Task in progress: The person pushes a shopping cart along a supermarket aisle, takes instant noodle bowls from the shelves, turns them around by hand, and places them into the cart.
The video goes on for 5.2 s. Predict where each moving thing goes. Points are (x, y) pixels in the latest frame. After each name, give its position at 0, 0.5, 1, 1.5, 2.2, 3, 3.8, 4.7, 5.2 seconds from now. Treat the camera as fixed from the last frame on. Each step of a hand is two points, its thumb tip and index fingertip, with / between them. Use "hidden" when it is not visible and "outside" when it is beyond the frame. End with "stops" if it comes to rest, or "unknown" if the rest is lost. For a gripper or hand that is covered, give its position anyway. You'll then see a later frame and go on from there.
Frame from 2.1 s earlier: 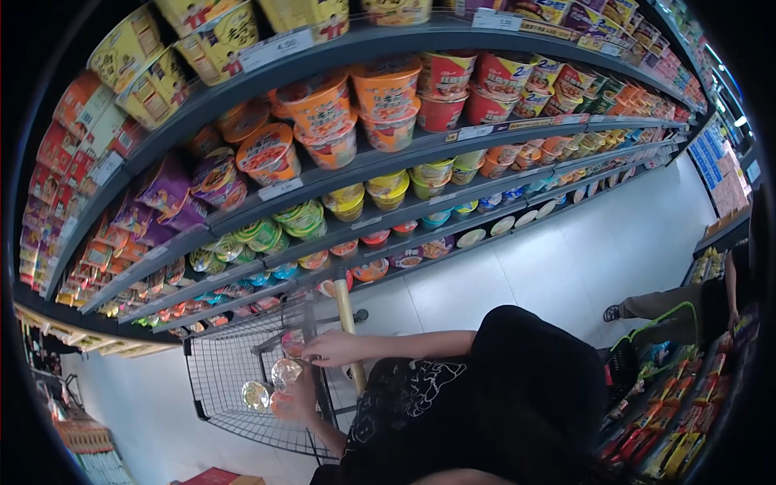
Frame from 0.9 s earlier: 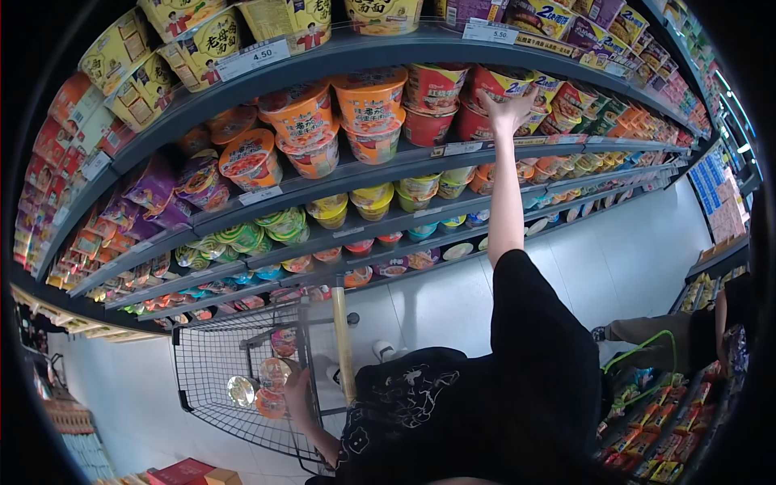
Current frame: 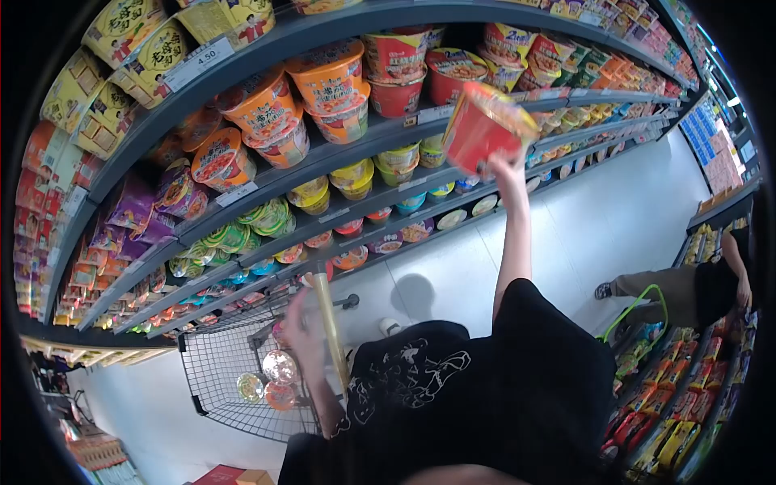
red and yellow noodle bowl: (487, 130) (380, 282) (357, 278) (352, 278) (356, 276) (379, 265) (371, 269) (382, 301) (381, 284)
left hand: (312, 310)/(305, 294) (349, 276)/(344, 253) (329, 272)/(317, 248) (328, 274)/(316, 247) (335, 282)/(319, 246) (350, 299)/(336, 260) (351, 298)/(325, 247) (331, 275)/(351, 272) (331, 284)/(339, 262)
right hand: (489, 158)/(510, 132) (405, 292)/(391, 265) (381, 275)/(367, 260) (378, 277)/(366, 259) (383, 286)/(375, 260) (392, 303)/(409, 253) (414, 256)/(386, 260) (406, 263)/(389, 265) (426, 259)/(396, 258)

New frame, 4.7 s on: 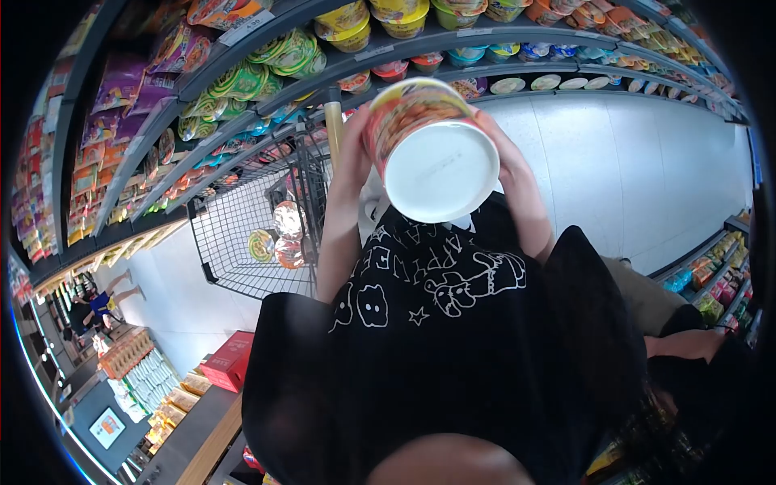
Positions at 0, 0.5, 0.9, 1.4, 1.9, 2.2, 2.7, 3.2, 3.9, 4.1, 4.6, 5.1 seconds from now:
wire shopping cart: (262, 224) (262, 224) (262, 224) (262, 224) (262, 224) (262, 224) (269, 266) (271, 267) (279, 273) (277, 272) (283, 256) (302, 240)
red and yellow noodle bowl: (432, 150) (434, 128) (441, 117) (402, 164) (311, 226) (331, 217) (280, 177) (277, 193) (294, 205) stops
left hand: (364, 110)/(393, 110) (364, 121)/(376, 97) (382, 112)/(391, 97) (327, 145)/(341, 134) (271, 269)/(261, 245) (308, 275)/(271, 262) (325, 263)/(308, 258) (337, 271)/(325, 267) (350, 284)/(335, 277) (348, 288)/(334, 279) (329, 268)/(327, 262) (343, 255)/(345, 251)
right hand: (471, 107)/(445, 107) (501, 107)/(460, 97) (497, 102)/(471, 93) (428, 198)/(413, 121) (328, 279)/(250, 229) (328, 196)/(305, 171) (256, 180)/(259, 171) (268, 198)/(268, 180) (291, 219)/(279, 210) (310, 264)/(301, 259) (325, 267)/(323, 263) (326, 259)/(324, 254)

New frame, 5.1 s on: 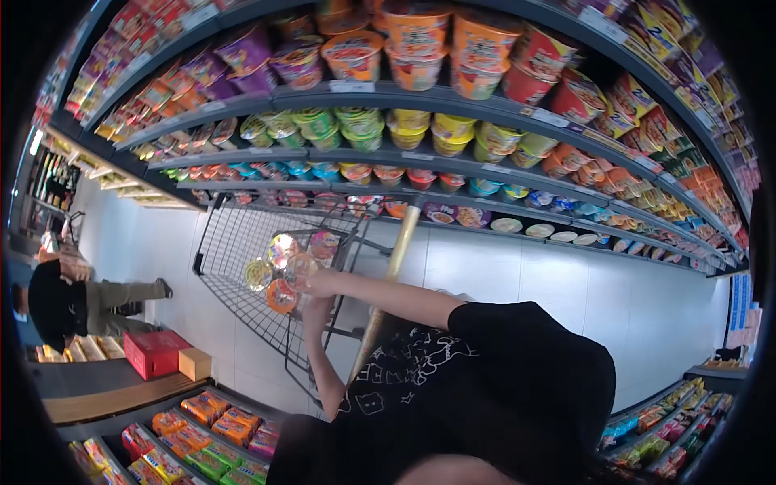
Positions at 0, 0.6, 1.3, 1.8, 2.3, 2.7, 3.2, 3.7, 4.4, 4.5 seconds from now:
wire shopping cart: (295, 273) (336, 269) (403, 288) (469, 308) (508, 314) (527, 313) (545, 294) (566, 287) (583, 286) (586, 285)
left hand: (328, 297)/(328, 296) (379, 304)/(379, 301) (455, 313)/(448, 314) (530, 318)/(521, 313) (558, 329)/(552, 322) (564, 325)/(562, 320) (573, 307)/(572, 303) (584, 297)/(582, 292) unknown
right hand: (312, 294)/(311, 290) (396, 282)/(400, 279) (460, 288)/(463, 284) (510, 302)/(512, 297) (539, 310)/(537, 308) (552, 310)/(550, 304) (556, 293)/(547, 280) (565, 286)/(564, 285) (659, 146)/(680, 152) (654, 135)/(678, 143)

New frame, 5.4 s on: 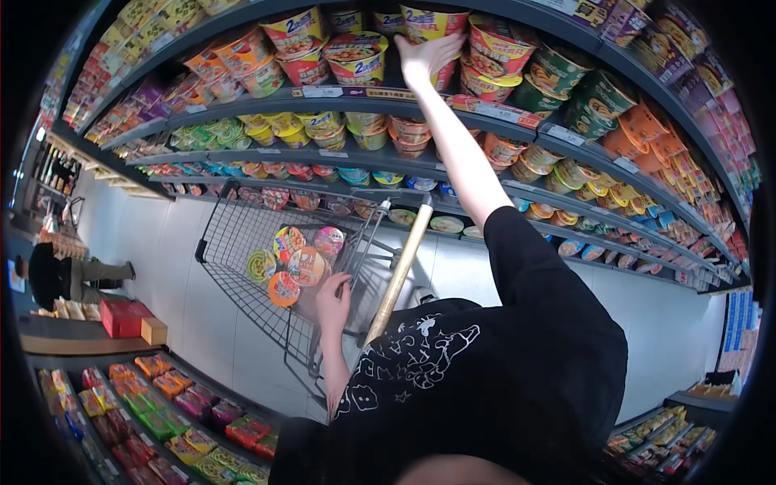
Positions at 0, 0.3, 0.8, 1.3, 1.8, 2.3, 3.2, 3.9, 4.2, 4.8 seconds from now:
wire shopping cart: (295, 264) (294, 263) (267, 274) stops
red and yellow noodle bowl: (434, 24) (433, 26) (308, 204) (315, 273) (354, 259) (349, 256) (345, 253) (308, 261) (311, 273) (326, 259)
left hand: (346, 285)/(347, 278) (346, 285)/(347, 277) (295, 280)/(290, 265) (295, 290)/(283, 268) (328, 294)/(311, 256) (323, 293)/(310, 257) (320, 290)/(307, 257) (305, 286)/(284, 264) (275, 294)/(292, 272) (290, 278)/(296, 261)
right hand: (397, 36)/(463, 32) (404, 17)/(467, 22) (319, 216)/(327, 178) (328, 261)/(320, 245) (397, 235)/(363, 237) (389, 233)/(356, 236) (385, 231)/(356, 234) (358, 246)/(338, 224) (351, 255)/(335, 236) (359, 251)/(344, 225)

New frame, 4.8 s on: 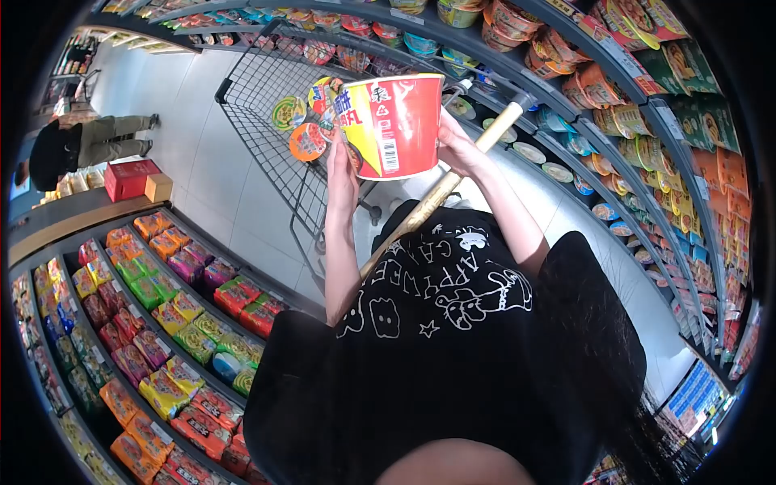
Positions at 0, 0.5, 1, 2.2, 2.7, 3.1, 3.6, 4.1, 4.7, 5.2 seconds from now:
wire shopping cart: (301, 127) (301, 127) (301, 127) (301, 127) (309, 109) (321, 96) (325, 84) (306, 95) (280, 102) (277, 96)
red and yellow noodle bowl: (389, 126) (383, 132) (381, 130) (271, 126) (271, 80) (312, 75) (299, 79) stops
left hand: (336, 140)/(345, 119) (336, 149)/(360, 131) (338, 148)/(358, 129) (297, 160)/(331, 153) (284, 92)/(297, 89) (315, 88)/(315, 93) (327, 101)/(315, 98) (326, 151)/(325, 150) (329, 92)/(333, 83) (329, 95)/(333, 87)
right hand: (443, 129)/(422, 92) (429, 140)/(421, 91) (432, 139)/(421, 91) (393, 185)/(388, 123) (411, 158)/(406, 145) (412, 147)/(409, 139) (433, 119)/(433, 96) (399, 111)/(403, 96) (382, 90)/(376, 84) (374, 90)/(372, 86)

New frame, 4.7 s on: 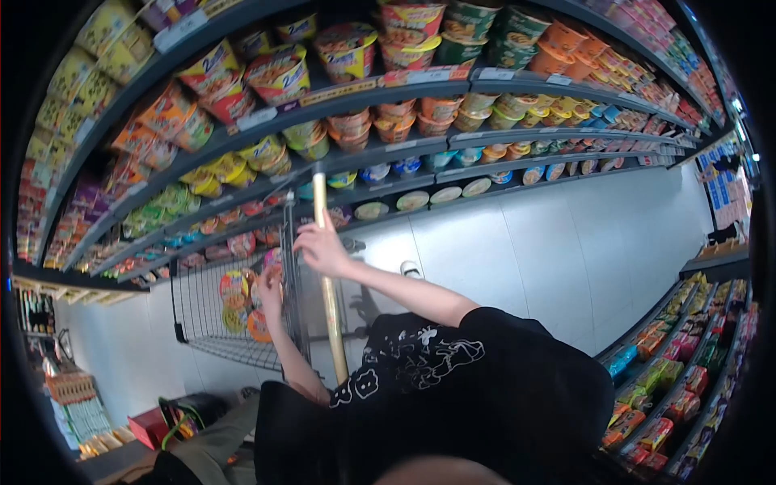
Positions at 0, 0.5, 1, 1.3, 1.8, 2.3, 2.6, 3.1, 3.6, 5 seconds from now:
wire shopping cart: (245, 303) (240, 300) (244, 293) (251, 288) (262, 286) (266, 280) (268, 284) (268, 284) (264, 277) (262, 283)
left hand: (274, 275)/(272, 266) (275, 277)/(274, 269) (283, 235)/(274, 228) (298, 224)/(290, 225) (305, 211)/(300, 218) (309, 204)/(304, 213) stops
right hand: (306, 251)/(300, 249) (302, 255)/(298, 252) (318, 258)/(316, 253) (333, 256)/(329, 251) (343, 241)/(333, 234) (349, 231)/(339, 223) (348, 228)/(339, 222) (349, 227)/(340, 221) (348, 227)/(340, 219) (528, 94)/(533, 86)

